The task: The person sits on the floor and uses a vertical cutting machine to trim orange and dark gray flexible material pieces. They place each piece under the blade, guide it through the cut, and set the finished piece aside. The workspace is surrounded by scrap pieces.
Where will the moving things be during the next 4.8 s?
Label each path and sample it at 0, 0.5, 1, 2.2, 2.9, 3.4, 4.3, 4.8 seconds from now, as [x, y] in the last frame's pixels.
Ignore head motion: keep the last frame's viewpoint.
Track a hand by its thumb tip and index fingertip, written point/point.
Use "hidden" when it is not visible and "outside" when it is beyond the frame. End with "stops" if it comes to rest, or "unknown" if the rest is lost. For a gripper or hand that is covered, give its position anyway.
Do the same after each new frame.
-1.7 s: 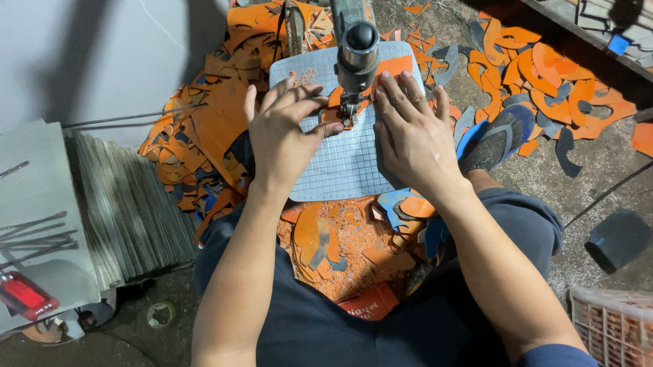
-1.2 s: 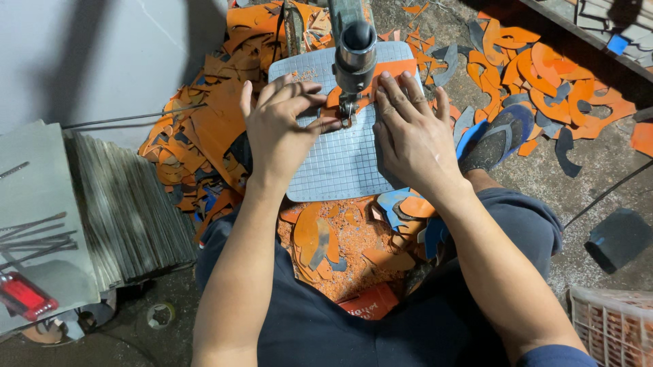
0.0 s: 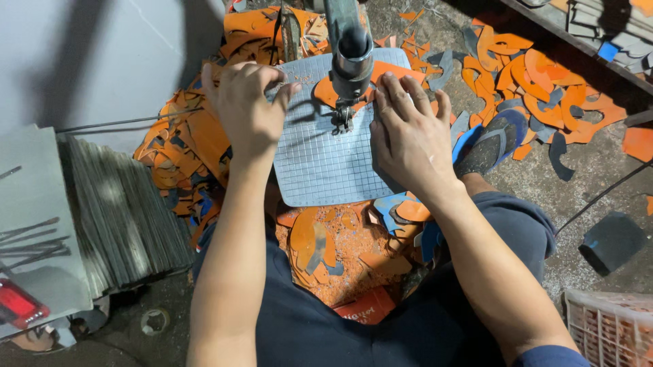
curved orange sheet piece: [375, 76] [384, 108] [392, 136] hidden hidden hidden hidden hidden
curved orange sheet piece: hidden hidden hidden hidden hidden [351, 170] [358, 157] [359, 155]
left hand: [301, 75]/[284, 77] [359, 153]/[354, 140] [295, 167]/[248, 142] [337, 154]/[312, 165] [315, 137]/[300, 141] [339, 180]/[327, 146] [335, 168]/[329, 139] [335, 165]/[332, 137]
right hand: [378, 122]/[381, 86] [400, 145]/[396, 118] [400, 179]/[404, 151] [310, 213]/[312, 219] [327, 225]/[311, 209] [374, 194]/[365, 148] [387, 178]/[382, 143] [385, 176]/[382, 141]

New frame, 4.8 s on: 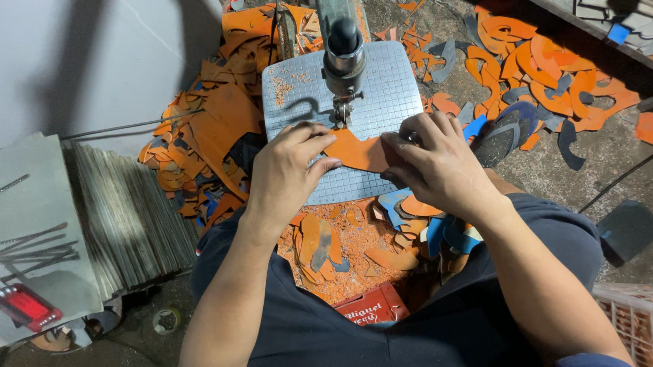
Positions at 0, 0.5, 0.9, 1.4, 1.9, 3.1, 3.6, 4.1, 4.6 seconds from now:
curved orange sheet piece: [361, 154] [360, 153] [359, 152] [358, 152] [357, 151] [356, 148] [356, 145] [356, 143] [352, 141]
left hand: [336, 165]/[332, 137] [336, 161]/[331, 135] [332, 159]/[330, 131] [331, 156]/[328, 130] [328, 152]/[327, 127] [327, 145]/[320, 124] [324, 142]/[320, 114] [328, 142]/[320, 113] [352, 156]/[322, 108]
right hand: [389, 174]/[384, 139] [389, 171]/[384, 138] [386, 173]/[384, 140] [380, 174]/[385, 143] [377, 175]/[384, 143] [377, 169]/[382, 139] [371, 168]/[382, 137] [366, 167]/[381, 138] [357, 167]/[378, 139]

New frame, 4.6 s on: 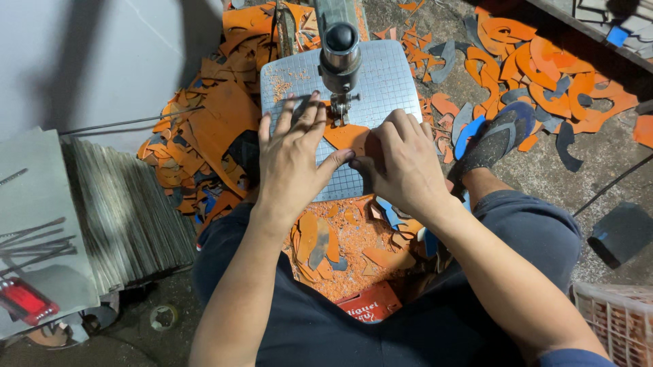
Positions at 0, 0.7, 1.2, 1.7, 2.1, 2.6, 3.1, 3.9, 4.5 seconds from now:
curved orange sheet piece: [350, 139] [348, 135] [348, 133] [348, 131] [356, 136] [353, 135] [351, 133] [347, 129] [345, 126]
left hand: [350, 154]/[320, 106] [344, 151]/[321, 101] [345, 148]/[322, 103] [345, 146]/[323, 97] [347, 149]/[314, 107] [354, 158]/[314, 103] [352, 156]/[320, 104] [342, 152]/[329, 97] [334, 144]/[326, 97]
right hand: [355, 165]/[375, 137] [351, 159]/[374, 140] [351, 158]/[375, 141] [352, 156]/[375, 140] [380, 170]/[405, 150] [363, 166]/[388, 151] [358, 166]/[385, 150] [345, 161]/[367, 150] [338, 158]/[365, 150]

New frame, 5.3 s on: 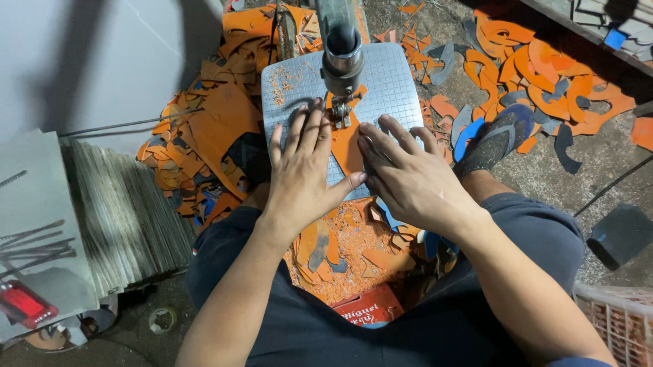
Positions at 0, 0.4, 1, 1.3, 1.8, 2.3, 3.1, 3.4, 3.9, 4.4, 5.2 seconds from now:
curved orange sheet piece: [346, 138] [343, 134] [343, 130] [341, 126] [340, 120] [341, 114] [341, 110] [343, 108] [350, 103] [353, 101] [368, 88]
left hand: [361, 179]/[322, 118] [357, 176]/[322, 111] [353, 177]/[323, 107] [346, 176]/[307, 101] [334, 170]/[293, 98] [319, 161]/[276, 89] [312, 144]/[259, 79] [318, 149]/[296, 107] [323, 131]/[306, 112] [318, 120]/[303, 103] [301, 83]/[282, 86]
right hand: [370, 178]/[363, 142] [367, 181]/[363, 138] [371, 133]/[361, 99] [372, 133]/[363, 100] [374, 133]/[365, 99] [375, 135]/[368, 101] [376, 137]/[367, 101] [375, 143]/[367, 102] [389, 139]/[380, 103] [387, 144]/[379, 109] [384, 150]/[381, 119]

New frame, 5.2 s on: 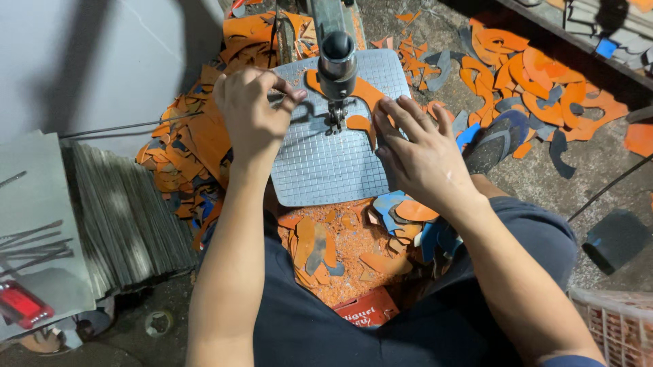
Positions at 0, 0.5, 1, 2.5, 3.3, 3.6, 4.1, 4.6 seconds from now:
curved orange sheet piece: [367, 93] [388, 115] [389, 123] hidden hidden hidden hidden hidden
small curved orange offcut: [361, 123] [361, 123] [204, 91] hidden hidden hidden hidden hidden
curved orange sheet piece: hidden hidden hidden hidden [358, 179] [353, 165] [377, 162] [355, 160]
left hand: [302, 88]/[283, 91] [387, 213]/[380, 156] [288, 148]/[257, 110] [300, 134]/[291, 125] [323, 162]/[322, 162] [321, 163]/[313, 150] [360, 216]/[363, 189] [315, 164]/[311, 145]
right hand: [382, 153]/[380, 124] [396, 163]/[397, 126] [385, 176]/[395, 124] [312, 242]/[307, 223] [388, 168]/[387, 167] [394, 166]/[396, 145] [383, 210]/[376, 185] [397, 176]/[384, 147]

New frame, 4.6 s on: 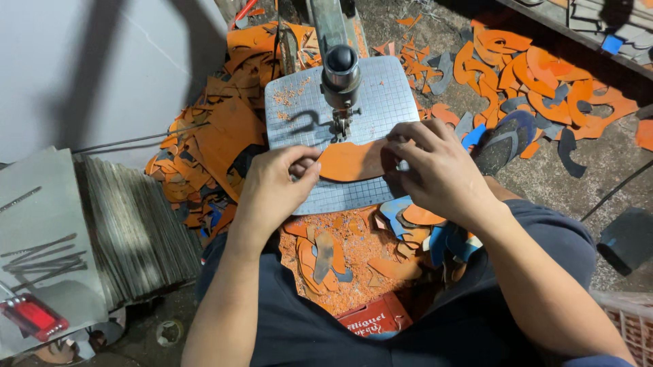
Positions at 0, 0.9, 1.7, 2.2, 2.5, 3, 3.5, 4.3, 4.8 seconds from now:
curved orange sheet piece: [359, 162] [360, 159] [360, 157] [359, 155] [358, 154] [358, 152] [357, 150] [352, 148] [351, 146]
left hand: [319, 167]/[315, 149] [339, 178]/[325, 142] [338, 170]/[326, 139] [339, 167]/[326, 138] [339, 164]/[326, 136] [339, 161]/[326, 134] [336, 158]/[326, 133] [330, 152]/[318, 125] [327, 149]/[312, 115]
right hand: [402, 177]/[389, 149] [394, 178]/[382, 151] [392, 177]/[382, 149] [395, 174]/[382, 147] [395, 172]/[382, 146] [391, 171]/[383, 146] [390, 168]/[382, 146] [375, 171]/[376, 149] [370, 170]/[376, 149]

